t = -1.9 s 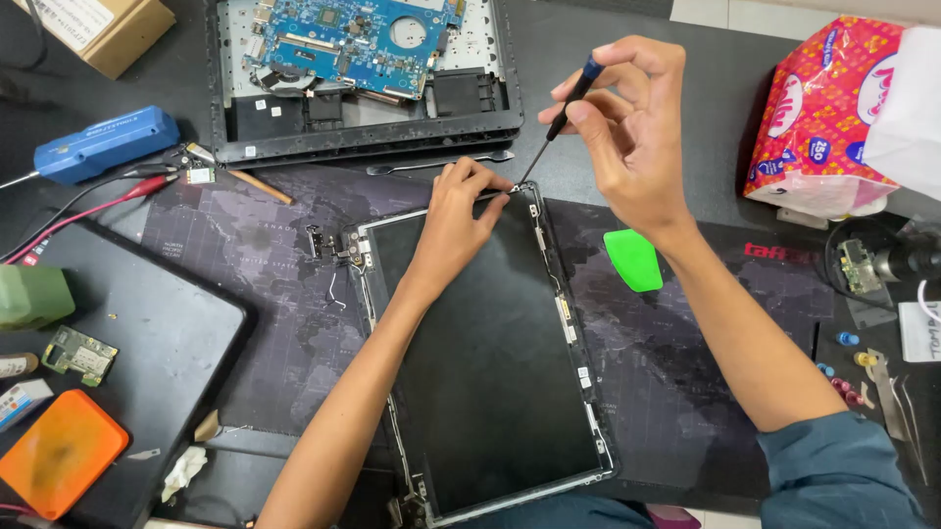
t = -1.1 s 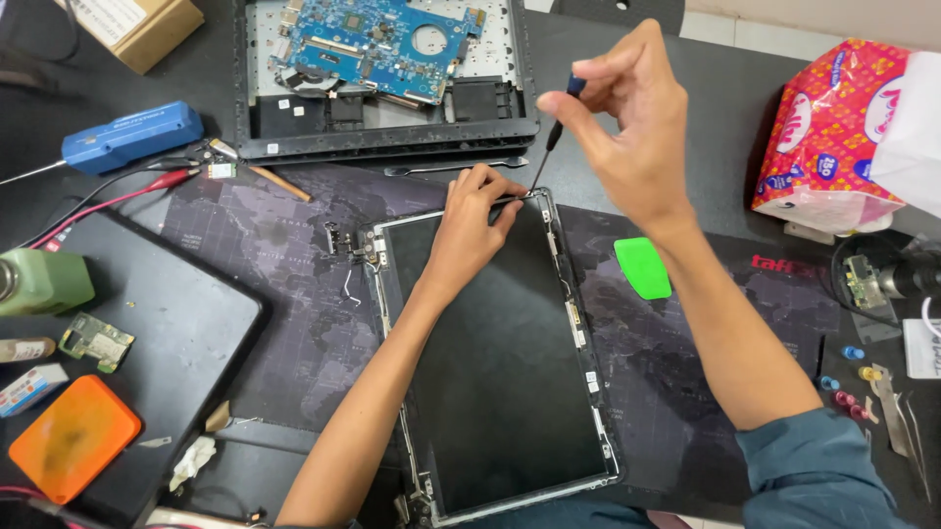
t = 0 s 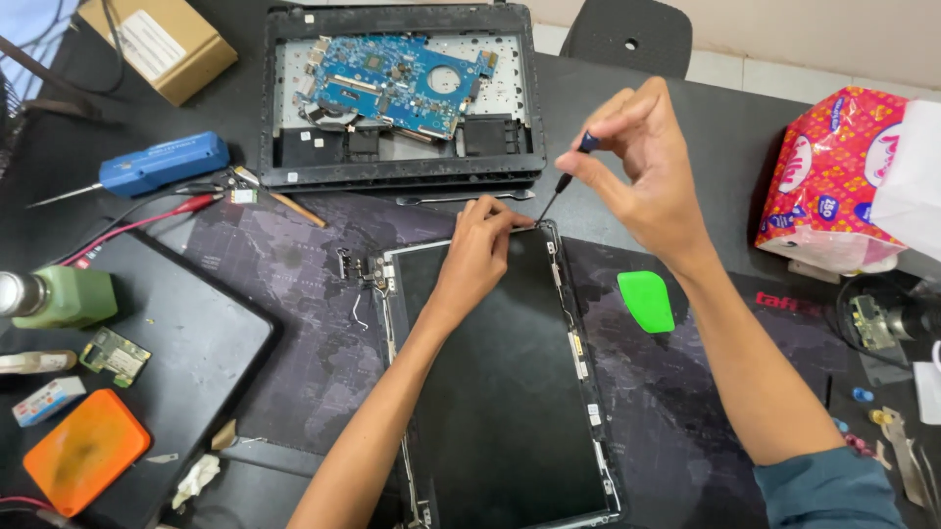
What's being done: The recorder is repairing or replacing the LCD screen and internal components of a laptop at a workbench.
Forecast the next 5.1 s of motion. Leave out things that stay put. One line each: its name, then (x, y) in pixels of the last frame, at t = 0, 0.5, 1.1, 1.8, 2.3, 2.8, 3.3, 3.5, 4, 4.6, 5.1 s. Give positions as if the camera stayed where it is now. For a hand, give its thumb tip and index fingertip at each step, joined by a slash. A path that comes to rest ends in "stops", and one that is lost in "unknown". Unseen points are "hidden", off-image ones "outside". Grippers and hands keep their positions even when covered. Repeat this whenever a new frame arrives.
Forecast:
black precision screwdriver with blue cap: (563, 182) (558, 177) (556, 172) (538, 165) (448, 202) (443, 208) (403, 200) (363, 225) (352, 229) (509, 349) (555, 344)
left hand: (505, 231)/(528, 222) (502, 227)/(521, 216) (514, 230)/(524, 215) (383, 249)/(371, 252) (203, 196)/(205, 185) (206, 179)/(212, 167) (316, 252)/(314, 227) (353, 279)/(351, 251) (364, 278)/(366, 258) (353, 276)/(330, 242) (383, 342)/(351, 303)
right hand: (566, 160)/(607, 128) (569, 162)/(596, 131) (569, 158)/(596, 119) (576, 142)/(629, 118) (466, 197)/(500, 179) (464, 198)/(497, 183) (417, 188)/(448, 158) (377, 218)/(389, 176) (365, 219)/(372, 179) (453, 433)/(421, 338) (460, 409)/(480, 292)

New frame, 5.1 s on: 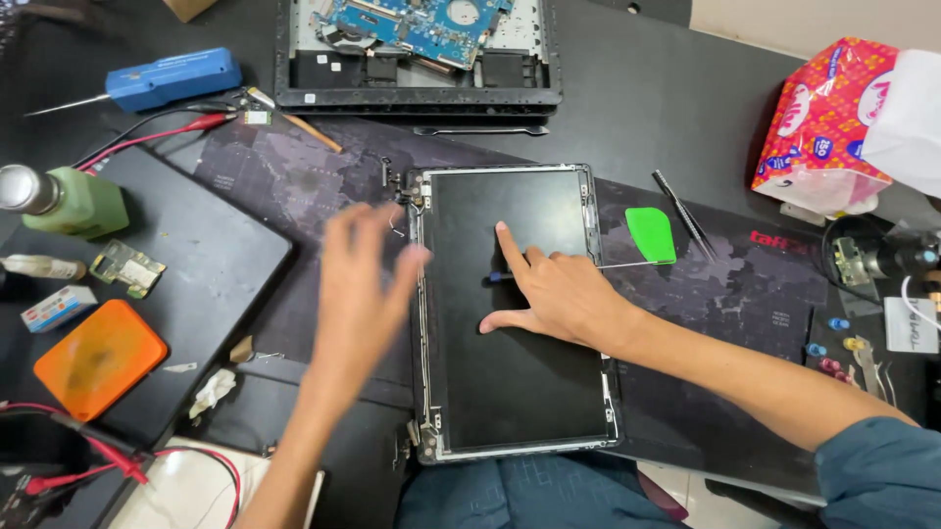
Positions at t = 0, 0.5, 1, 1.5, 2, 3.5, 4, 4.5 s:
black precision screwdriver with blue cap: (581, 270) (599, 204) (629, 195) (703, 300) (681, 363) (383, 143) (371, 144) (356, 152)
laptop LCD screen assembly with hinges: (515, 312) (518, 313) (501, 293) (509, 314) (514, 297) (517, 282) stops
left hand: (421, 252)/(392, 211) (520, 462)/(559, 413) (419, 421)/(462, 372) (340, 342)/(387, 303) (357, 296)/(394, 256) (348, 197)/(359, 179) (357, 197)/(368, 181) (371, 198)/(375, 186)
right hand: (485, 330)/(509, 220) (515, 235)/(529, 180) (541, 218)/(572, 173) (596, 292)/(662, 292) (595, 405)/(614, 371) (392, 134)/(411, 81) (382, 128)/(390, 85) (351, 120)/(372, 87)

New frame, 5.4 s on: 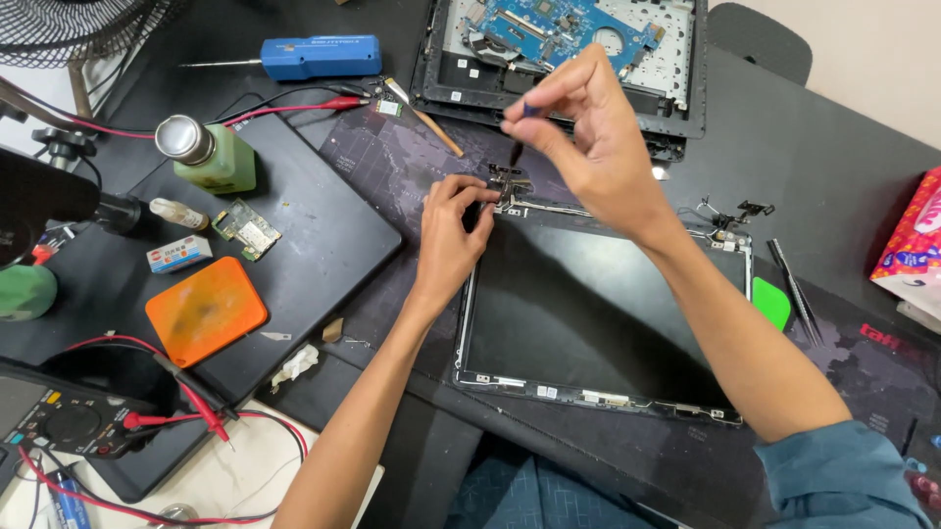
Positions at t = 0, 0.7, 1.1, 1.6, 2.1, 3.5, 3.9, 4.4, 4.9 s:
black precision screwdriver with blue cap: (516, 151) (523, 154) (524, 152) (719, 125) (753, 150) (736, 140) (742, 143) (544, 253) (470, 291)
left hand: (489, 206)/(494, 196) (494, 210)/(493, 195) (495, 206)/(493, 192) (498, 207)/(494, 200) (499, 188)/(495, 187) (498, 280)/(487, 225) (511, 384)/(509, 284) (498, 361)/(474, 281) (468, 334)/(449, 310)
right hand: (513, 135)/(546, 100) (512, 161)/(546, 111) (534, 146)/(553, 114) (758, 118)/(850, 88) (778, 137)/(848, 104) (756, 158)/(821, 106) (766, 153)/(834, 110) (554, 252)/(609, 215) (489, 296)/(501, 257)

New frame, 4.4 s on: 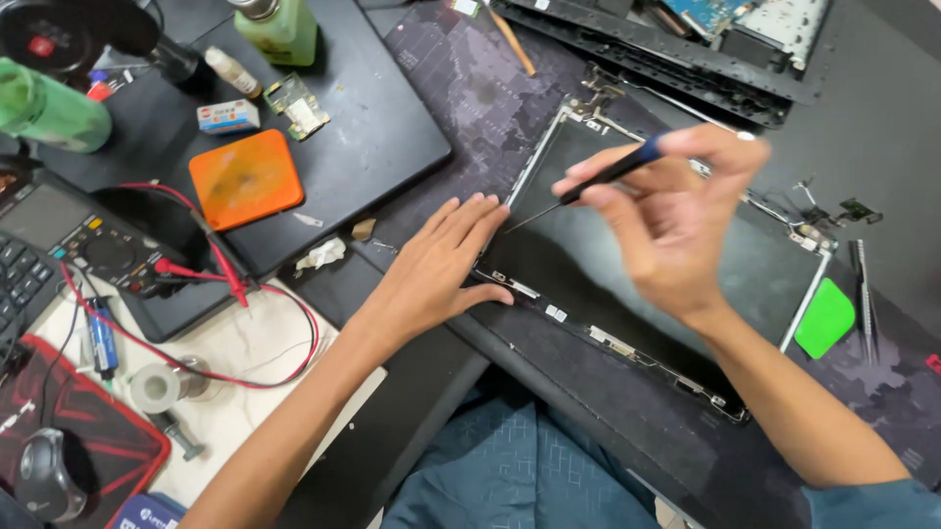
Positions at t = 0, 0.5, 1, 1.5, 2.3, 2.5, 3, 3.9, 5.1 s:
black precision screwdriver with blue cap: (585, 187) (496, 215) (501, 217) (482, 226) (488, 244) (476, 254) (490, 242) stops
left hand: (509, 299)/(502, 211) (485, 266)/(470, 238) (474, 258)/(472, 245) (455, 252)/(472, 244) (457, 259)/(472, 248) (459, 256)/(471, 242) (485, 253)/(496, 238) (499, 255)/(477, 232) (502, 263)/(493, 233)
right hand: (597, 189)/(672, 152) (514, 226)/(538, 181) (497, 233)/(534, 182) (485, 234)/(507, 194) (498, 250)/(511, 234) (493, 263)/(490, 247) (486, 249)/(518, 231) (492, 259)/(515, 230) (501, 252)/(522, 220)

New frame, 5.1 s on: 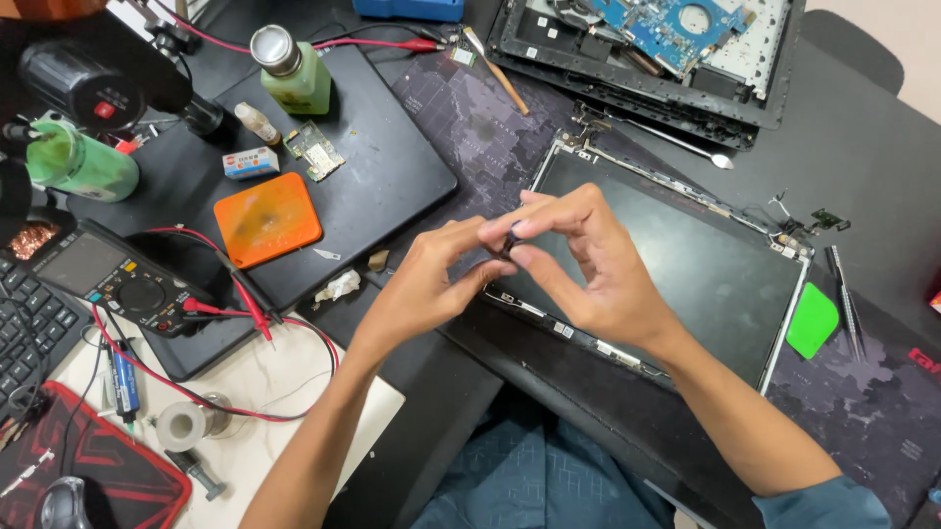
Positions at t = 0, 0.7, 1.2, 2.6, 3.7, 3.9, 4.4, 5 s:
black precision screwdriver with blue cap: (504, 247) (539, 228) (715, 194) outside outside outside outside outside
left hand: (513, 274)/(504, 247) (494, 276)/(485, 272) (494, 138)/(481, 128) (806, 272)/(831, 250) outside outside outside outside
right hand: (513, 260)/(531, 229) (557, 229)/(598, 183) (745, 193)/(815, 163) outside outside outside outside outside

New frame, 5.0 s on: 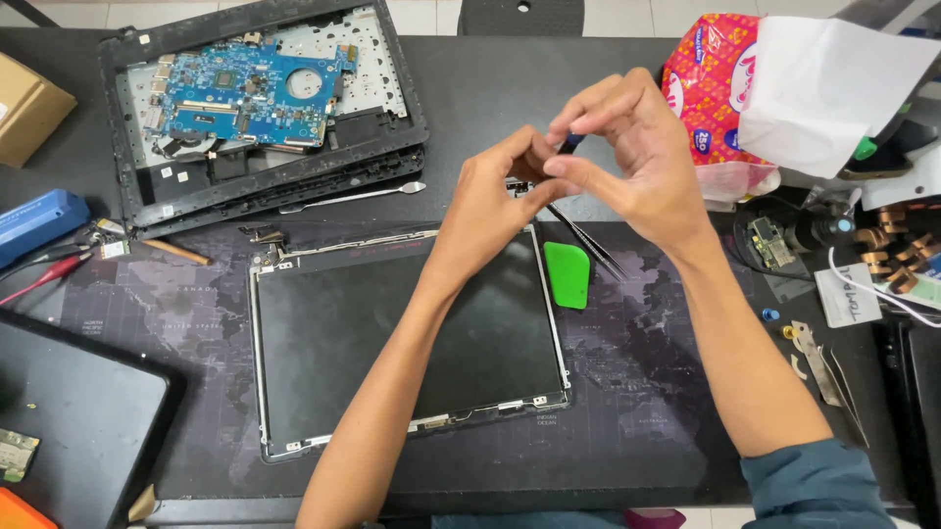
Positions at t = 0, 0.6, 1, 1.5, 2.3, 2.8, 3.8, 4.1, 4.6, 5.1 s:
black precision screwdriver with blue cap: (556, 159) (557, 161) (557, 164) (551, 165) (558, 168) (557, 161) (555, 161) (554, 162) (533, 185) (455, 259)
left hand: (565, 178)/(555, 156) (566, 178)/(568, 157) (562, 180)/(565, 160) (556, 178)/(550, 156) (563, 183)/(555, 165) (571, 188)/(543, 167) (575, 193)/(562, 151) (561, 181)/(542, 146) (481, 269)/(462, 237) (372, 349)/(367, 340)
right hand: (556, 166)/(587, 132) (567, 148)/(600, 123) (563, 151)/(597, 125) (554, 159)/(584, 127) (559, 160)/(583, 108) (559, 167)/(554, 142) (558, 166)/(547, 140) (551, 174)/(543, 149) (559, 171)/(554, 139) (484, 233)/(483, 220)

